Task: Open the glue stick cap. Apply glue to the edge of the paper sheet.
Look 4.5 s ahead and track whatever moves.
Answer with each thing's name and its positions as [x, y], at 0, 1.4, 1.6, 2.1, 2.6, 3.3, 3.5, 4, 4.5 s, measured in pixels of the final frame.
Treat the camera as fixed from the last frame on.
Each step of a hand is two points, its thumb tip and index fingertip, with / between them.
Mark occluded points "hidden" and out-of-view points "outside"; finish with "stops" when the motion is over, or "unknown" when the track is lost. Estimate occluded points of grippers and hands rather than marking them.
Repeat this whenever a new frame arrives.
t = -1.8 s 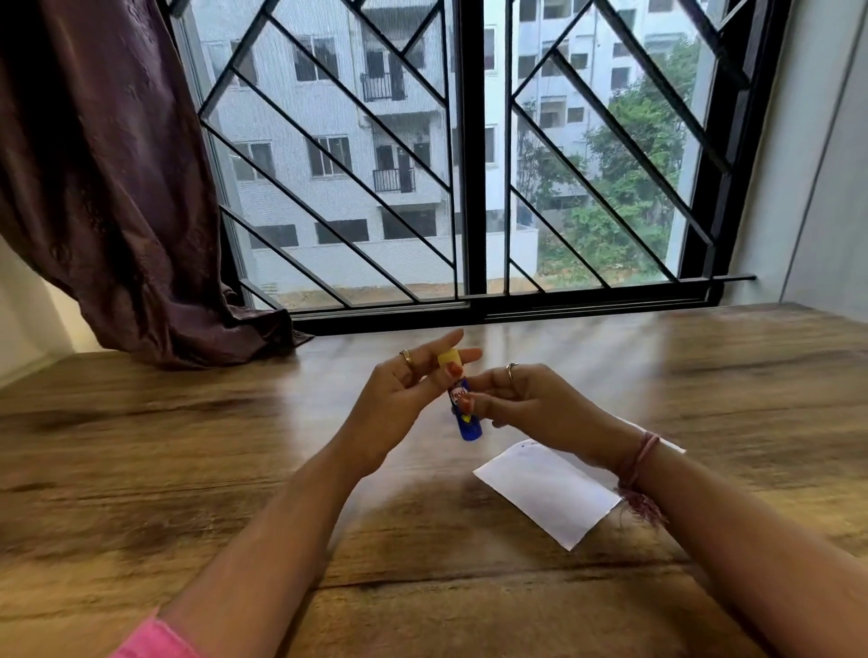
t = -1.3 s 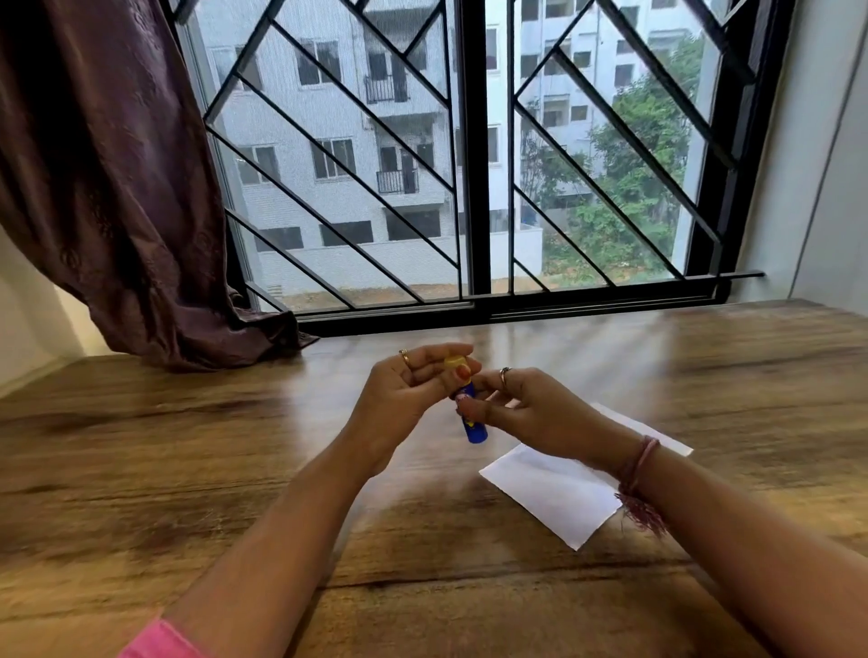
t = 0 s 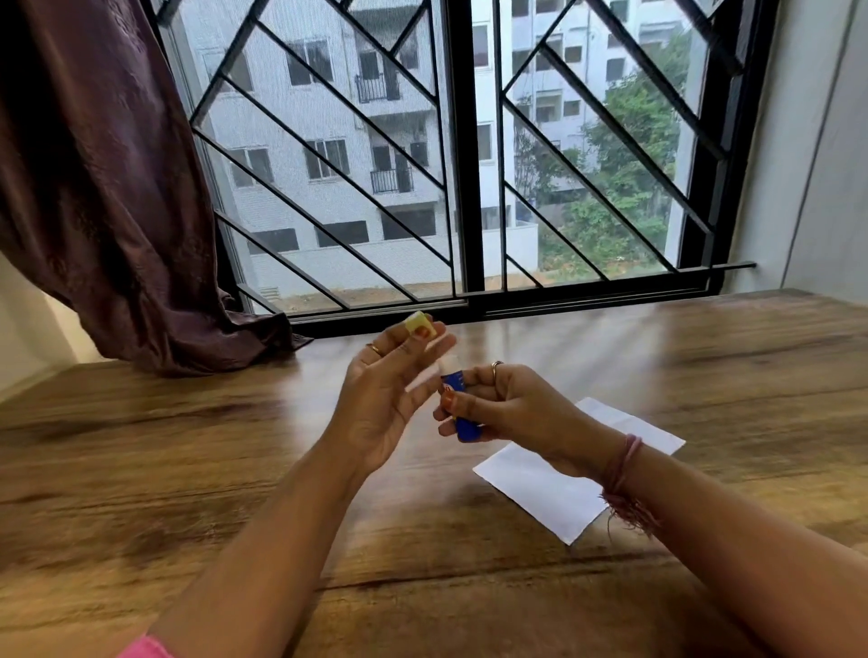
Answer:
blue glue stick: [461, 407] [468, 394] [465, 388] [454, 381] stops
yellow glue stick cap: [419, 326] [428, 435] stops
left hand: [427, 340]/[436, 324] [459, 385]/[465, 379] [464, 389]/[467, 376] [452, 372]/[450, 364] [458, 377]/[456, 368] [452, 377]/[453, 364] stops
right hand: [448, 399]/[437, 392] [456, 408]/[467, 369] [456, 429]/[466, 381] [443, 426]/[461, 419] [446, 424]/[462, 423] [445, 426]/[454, 424] [450, 420]/[448, 424] [440, 429]/[449, 428] [449, 432]/[452, 423]

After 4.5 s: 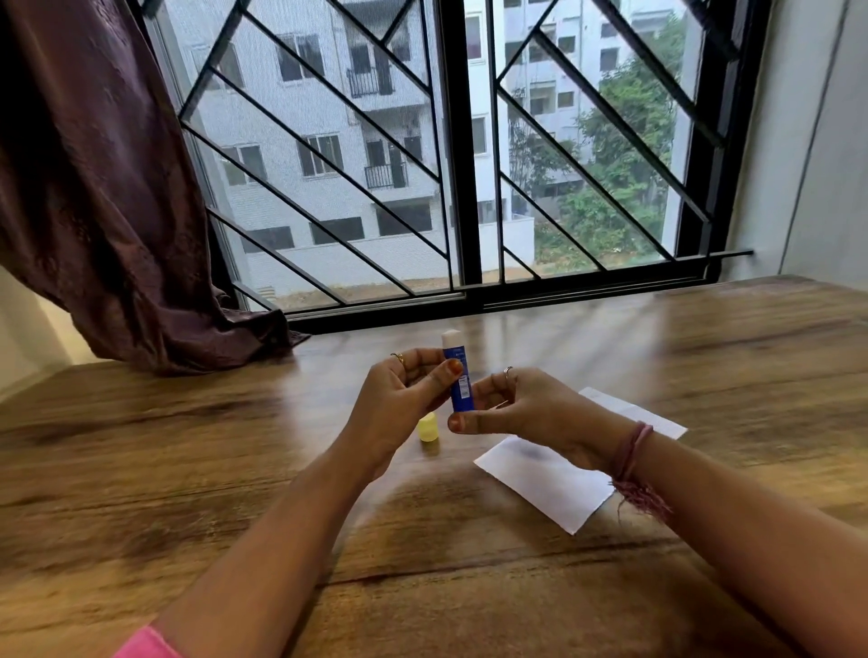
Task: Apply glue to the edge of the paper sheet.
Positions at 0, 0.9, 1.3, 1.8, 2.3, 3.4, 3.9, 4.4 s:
right hand: [449, 424]/[453, 415] [443, 409]/[455, 407] [443, 405]/[448, 399] [451, 403]/[452, 419] [442, 407]/[443, 406] [438, 429]/[454, 408] [464, 422]/[449, 416] [449, 422]/[459, 419]

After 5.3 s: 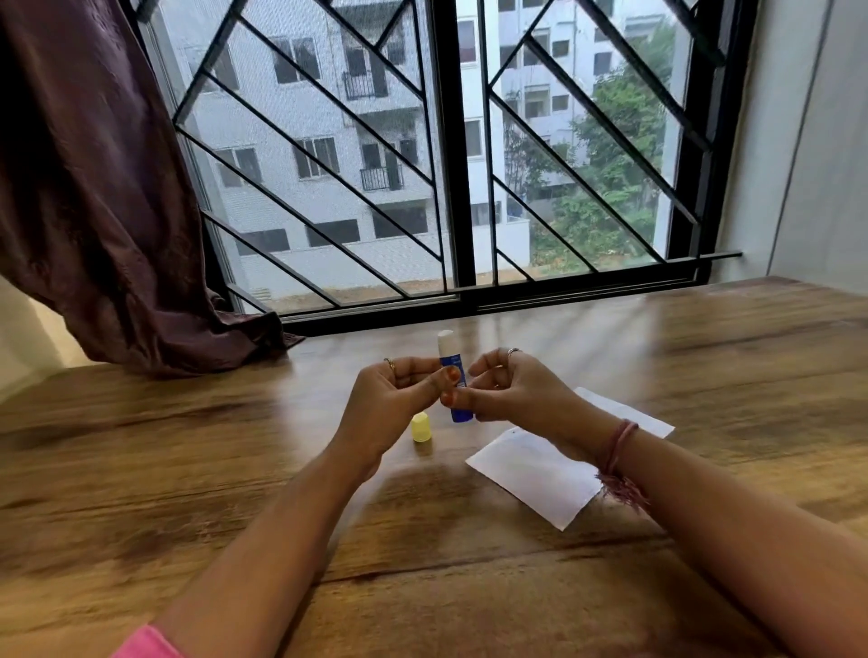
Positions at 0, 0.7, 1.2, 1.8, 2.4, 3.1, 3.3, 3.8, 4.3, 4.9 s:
blue glue stick: [454, 383] [506, 354] [519, 345] [592, 376] [581, 458] [539, 454] [533, 464] [529, 471] [529, 478] [530, 465]
white paper sheet: [537, 475] [540, 475] [556, 483] [548, 532] stops
left hand: [448, 375]/[450, 364] [478, 430]/[513, 432] [499, 467]/[524, 467] [472, 440]/[503, 445] [494, 472]/[511, 463] [494, 478]/[507, 474] [497, 477]/[511, 467] [496, 483]/[485, 449] [499, 486]/[476, 450] [499, 483]/[475, 454]
right hand: [447, 400]/[464, 377] [497, 361]/[499, 348] [511, 343]/[505, 331] [583, 391]/[561, 384] [569, 481]/[554, 469] [519, 463]/[524, 471] [508, 477]/[518, 480] [501, 487]/[511, 485] [505, 494]/[513, 492] [504, 483]/[512, 482]

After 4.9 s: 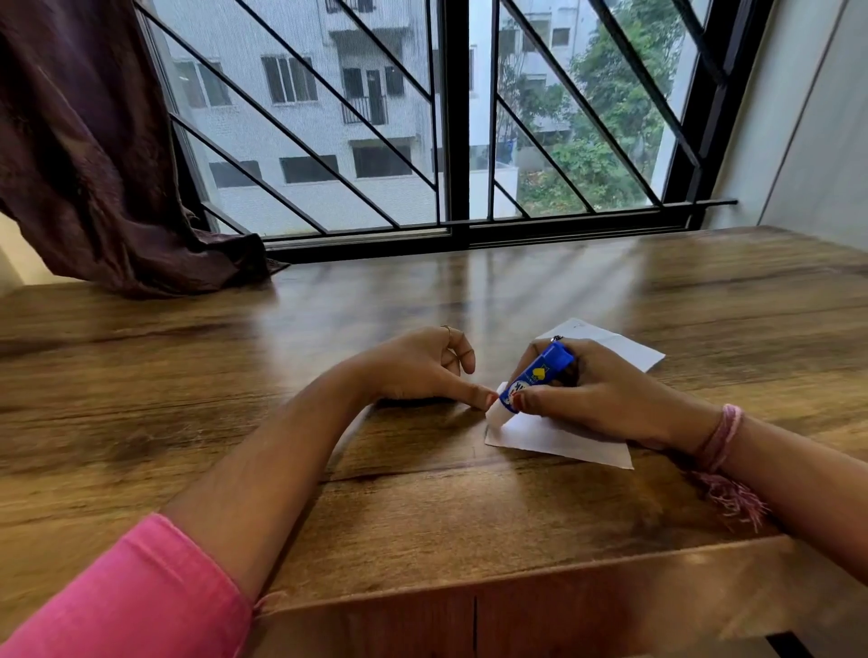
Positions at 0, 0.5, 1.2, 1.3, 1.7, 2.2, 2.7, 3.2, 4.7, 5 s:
blue glue stick: [532, 380] [535, 375] [532, 383] [533, 382] [536, 373] [538, 370] [539, 362] [541, 354] [547, 340] [553, 329]
white paper sheet: [557, 431] [557, 431] [557, 431] [557, 431] [557, 431] [557, 431] [557, 431] [557, 431] [562, 414] [550, 421]
left hand: [497, 400]/[473, 374] [494, 398]/[472, 374] [495, 398]/[473, 372] [495, 399]/[473, 372] [489, 387]/[470, 370] [489, 384]/[473, 372] [488, 383]/[476, 374] [483, 383]/[474, 371] [480, 403]/[477, 374] [491, 380]/[477, 366]
right hand: [505, 396]/[512, 396] [508, 392]/[516, 391] [508, 397]/[511, 394] [510, 395]/[512, 394] [510, 386]/[515, 383] [510, 385]/[518, 384] [512, 377]/[522, 376] [512, 368]/[525, 369] [526, 346]/[534, 361] [529, 331]/[512, 350]

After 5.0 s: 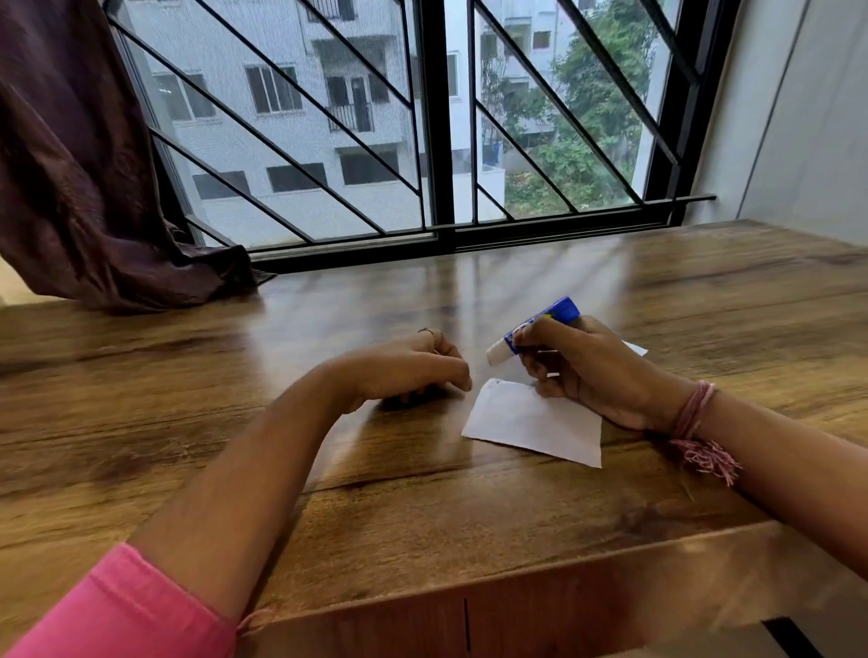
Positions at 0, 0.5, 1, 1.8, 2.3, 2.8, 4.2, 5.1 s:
blue glue stick: [536, 330] [539, 323] [531, 343] [537, 342] [549, 346] [545, 345] [568, 353] [578, 356]
left hand: [476, 383]/[463, 370] [503, 406]/[472, 367] [502, 405]/[492, 365] [501, 408]/[495, 377] stops
right hand: [511, 332]/[497, 352] [519, 328]/[514, 336] [508, 353]/[514, 352] [514, 357]/[522, 357] [521, 363]/[532, 358] [517, 362]/[528, 357] [542, 369]/[566, 366] [552, 371]/[575, 372]

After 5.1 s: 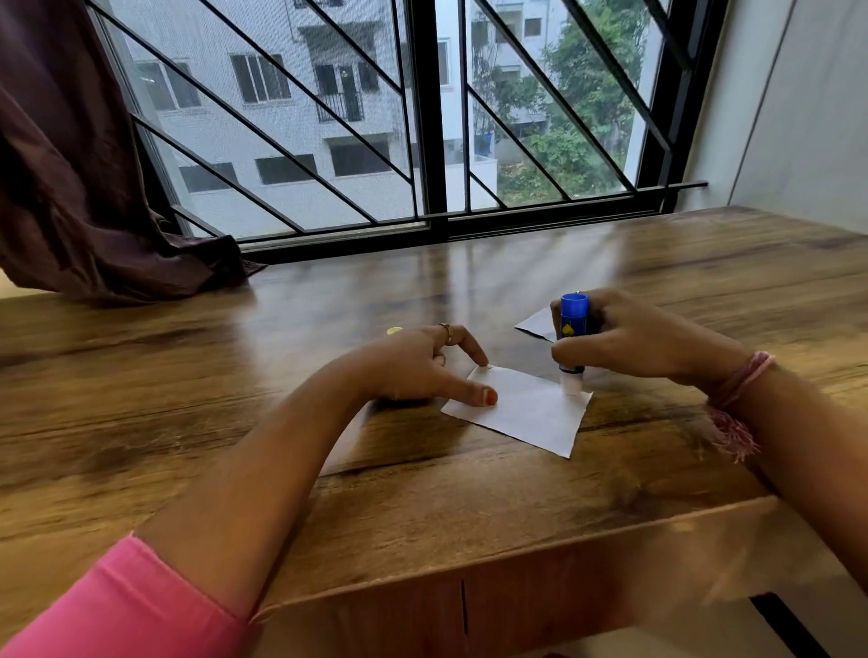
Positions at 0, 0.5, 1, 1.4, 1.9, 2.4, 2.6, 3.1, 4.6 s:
blue glue stick: [572, 341] [575, 339] [598, 284] [581, 289] [601, 344] [594, 350] [595, 350] [592, 355] [578, 373]
white paper sheet: [518, 410] [518, 410] [502, 403] [489, 394] stops
left hand: [497, 395]/[486, 364] [498, 393]/[486, 364] [480, 390]/[473, 358] [463, 368]/[460, 343] [488, 388]/[493, 373] stops
right hand: [546, 356]/[570, 356] [550, 355]/[575, 357] [574, 291]/[586, 303] [560, 292]/[552, 296] [570, 346]/[568, 340] [565, 355]/[574, 359] [566, 356]/[576, 359] [564, 357]/[574, 362] [548, 378]/[560, 383]

